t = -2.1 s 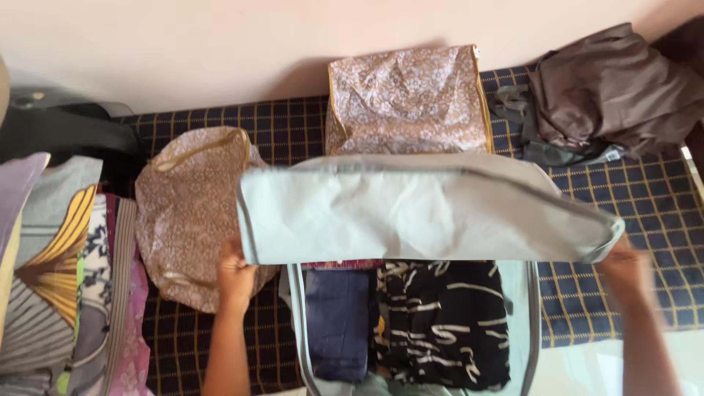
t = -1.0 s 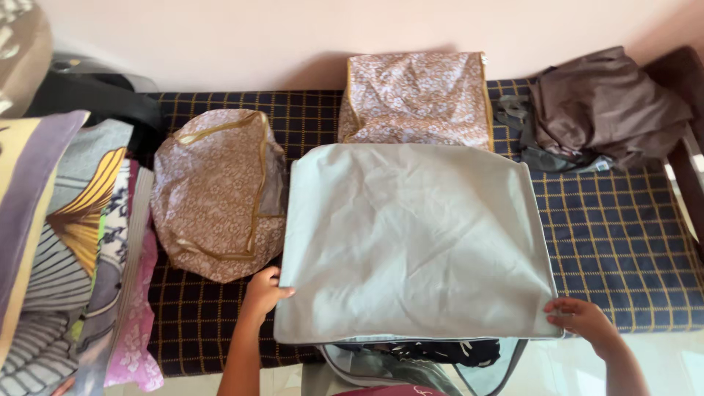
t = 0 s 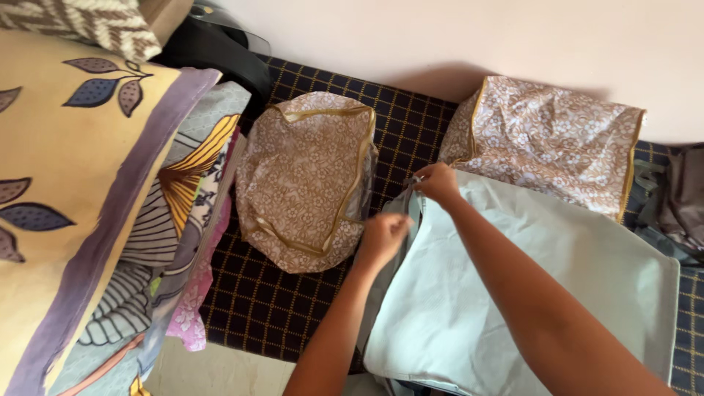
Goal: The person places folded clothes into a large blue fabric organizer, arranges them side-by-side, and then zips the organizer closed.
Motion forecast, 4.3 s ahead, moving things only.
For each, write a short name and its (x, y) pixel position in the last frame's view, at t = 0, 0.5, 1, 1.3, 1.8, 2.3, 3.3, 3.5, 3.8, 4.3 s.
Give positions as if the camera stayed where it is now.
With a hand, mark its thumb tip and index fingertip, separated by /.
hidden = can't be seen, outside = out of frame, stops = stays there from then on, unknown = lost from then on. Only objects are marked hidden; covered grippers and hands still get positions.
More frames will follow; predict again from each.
large light blue fabric organizer: (512, 299) (516, 290) (521, 285) (524, 285) (513, 297) (512, 307) (495, 297) (507, 296) stops
folded black garment with white script pattern: outside outside outside outside outside outside outside outside outside (494, 345)
left hand: (407, 220)/(405, 216) (417, 178)/(414, 172) (410, 178)/(414, 179) (409, 185)/(412, 185) (387, 223)/(387, 225) (389, 224)/(391, 224) (379, 240)/(387, 235) (396, 207)/(411, 199) (428, 291)/(425, 284) (460, 350)/(421, 318)
right hand: (413, 184)/(415, 172) (420, 177)/(422, 176) (421, 177)/(427, 181) (419, 175)/(424, 175) (415, 172)/(424, 172) (395, 210)/(406, 227) (657, 385)/(638, 381) (689, 351)/(650, 324) (556, 345)/(560, 329) (533, 361)/(544, 365)

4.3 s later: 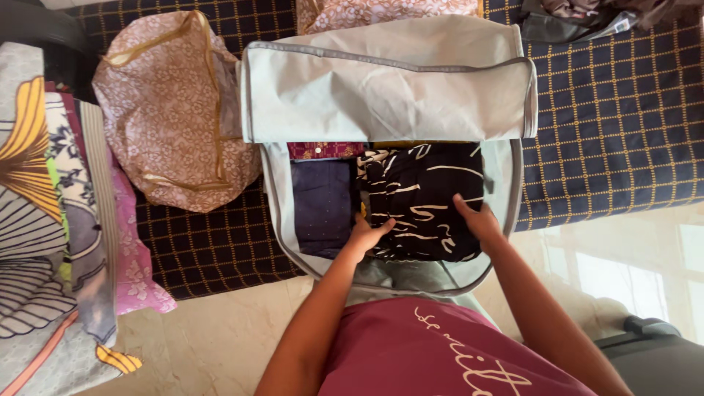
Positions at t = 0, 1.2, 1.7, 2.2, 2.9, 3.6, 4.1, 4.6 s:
folded black garment with white script pattern: (421, 202) (419, 204) (422, 205) (423, 203) (429, 194) (436, 195) (431, 196) (446, 198)
left hand: (394, 221)/(359, 211) (330, 240)/(315, 194) (352, 239)/(342, 237) (385, 329)/(375, 299) (449, 254)/(472, 241) (471, 246)/(482, 238) (460, 253)/(466, 247) (462, 226)/(470, 192)
right hand: (453, 199)/(473, 198) (401, 242)/(442, 187) (410, 269)/(385, 222) (396, 241)/(359, 227) (480, 236)/(534, 217) (502, 258)/(506, 239) stops

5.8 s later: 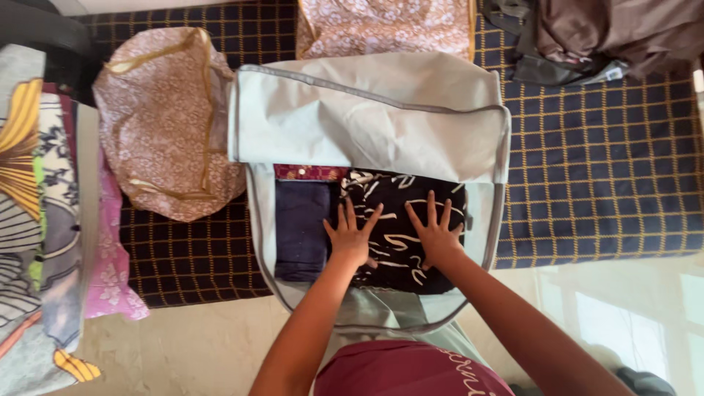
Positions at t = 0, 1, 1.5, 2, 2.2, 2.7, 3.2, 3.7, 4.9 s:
large light blue fabric organizer: (372, 187) (372, 187) (372, 187) (372, 187) (373, 202) (376, 195) (360, 188) (363, 192) (360, 166)
folded black garment with white script pattern: (401, 231) (406, 244) (404, 240) (408, 244) (439, 254) stops
left hand: (377, 268)/(379, 204) (371, 266)/(355, 259) (358, 271)/(346, 266) (343, 254)/(337, 248) (346, 233)/(341, 230) (430, 148)/(431, 133) (356, 247)/(342, 246) (476, 96)/(464, 95) (492, 221)/(471, 227)
right hand: (424, 270)/(406, 204) (417, 284)/(405, 219) (416, 282)/(405, 219) (459, 198)/(465, 187) (494, 125)/(508, 120) (490, 275)/(484, 272) (522, 157)/(522, 147) (486, 98)/(487, 94) (487, 246)/(493, 242)

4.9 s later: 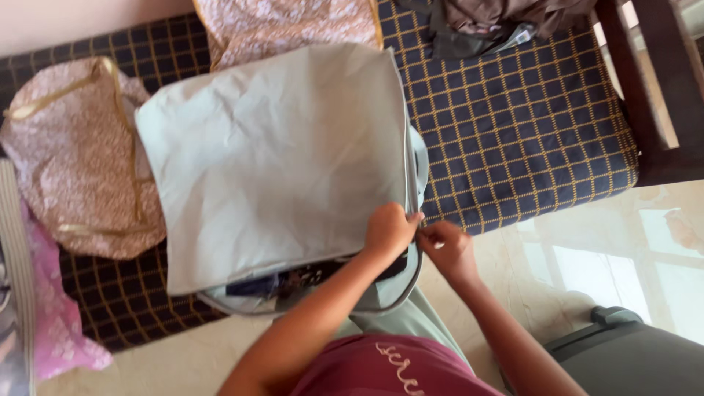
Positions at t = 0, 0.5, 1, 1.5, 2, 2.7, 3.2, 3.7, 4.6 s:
large light blue fabric organizer: (286, 178) (286, 185) (291, 188) (292, 179) (285, 191) (291, 189) (300, 187) (290, 184) (278, 183)
left hand: (422, 210)/(405, 219) (426, 224)/(416, 231) (342, 278)/(336, 277) (186, 316)/(181, 314) (172, 327)/(167, 326) (143, 283)/(138, 284) (137, 243)/(134, 249) (136, 261)/(131, 269) (140, 192)/(139, 190)
right hand: (421, 237)/(426, 232) (413, 207)/(421, 210) (433, 197)/(435, 201) (437, 195)/(449, 192) (217, 317)/(207, 310) (241, 312)/(241, 313) (231, 321)/(236, 317) (163, 205)/(165, 197) (145, 186)/(146, 175)

